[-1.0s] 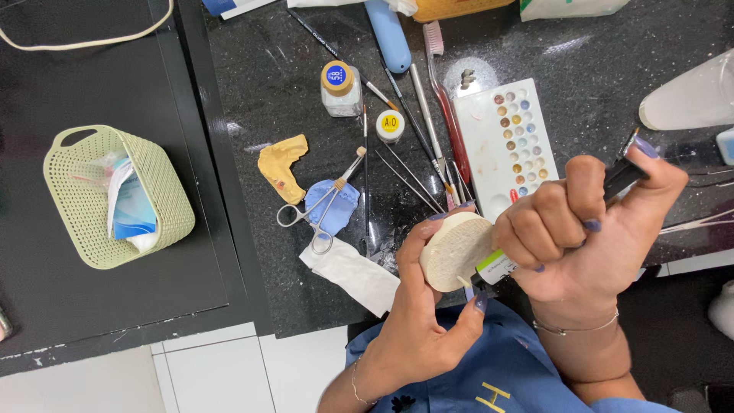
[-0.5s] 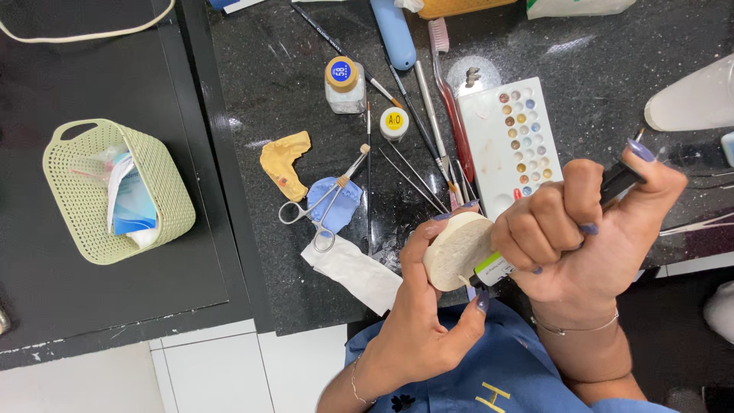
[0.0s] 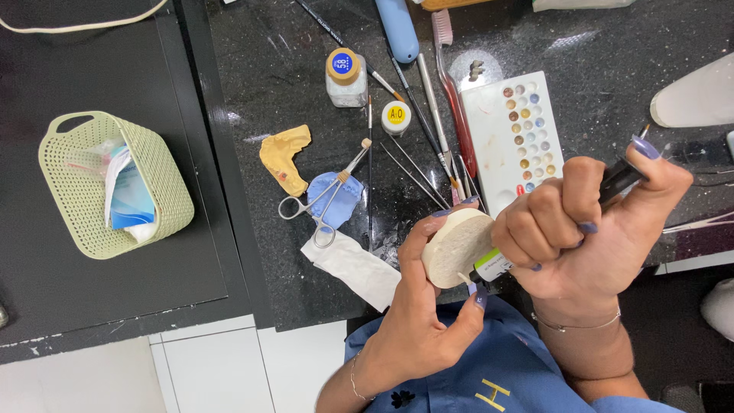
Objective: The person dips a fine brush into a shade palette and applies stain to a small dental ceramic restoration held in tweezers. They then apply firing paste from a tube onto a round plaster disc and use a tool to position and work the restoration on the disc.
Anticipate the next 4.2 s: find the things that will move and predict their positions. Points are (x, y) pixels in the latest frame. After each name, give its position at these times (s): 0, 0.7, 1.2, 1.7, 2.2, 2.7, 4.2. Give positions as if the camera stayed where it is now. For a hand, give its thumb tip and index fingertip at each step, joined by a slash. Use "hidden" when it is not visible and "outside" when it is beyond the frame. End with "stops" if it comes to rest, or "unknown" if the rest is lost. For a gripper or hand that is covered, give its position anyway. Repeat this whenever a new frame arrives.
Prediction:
round cream plaster disc: (458, 248) (380, 237) (362, 238) (396, 245) (435, 261) (430, 263) (420, 254)
black and green paste syringe: (550, 225) (621, 159) (582, 139) stops
fine black-handled brush: (628, 154) (604, 197) (597, 184) stops
angled metal tweezers: (415, 173) (415, 173) (416, 172) (509, 194) (497, 280) (495, 283) (525, 289)
left hand: (479, 300)/(436, 220) (408, 281)/(346, 206) (390, 277)/(327, 214) (422, 288)/(367, 212) (453, 300)/(415, 233) (449, 303)/(411, 235) (418, 283)/(386, 208)
right hand: (650, 154)/(594, 222) (622, 136)/(650, 106) (446, 199)/(445, 161) (530, 221)/(509, 183) (566, 312)/(511, 281) (556, 305)/(509, 285) (552, 297)/(543, 268)

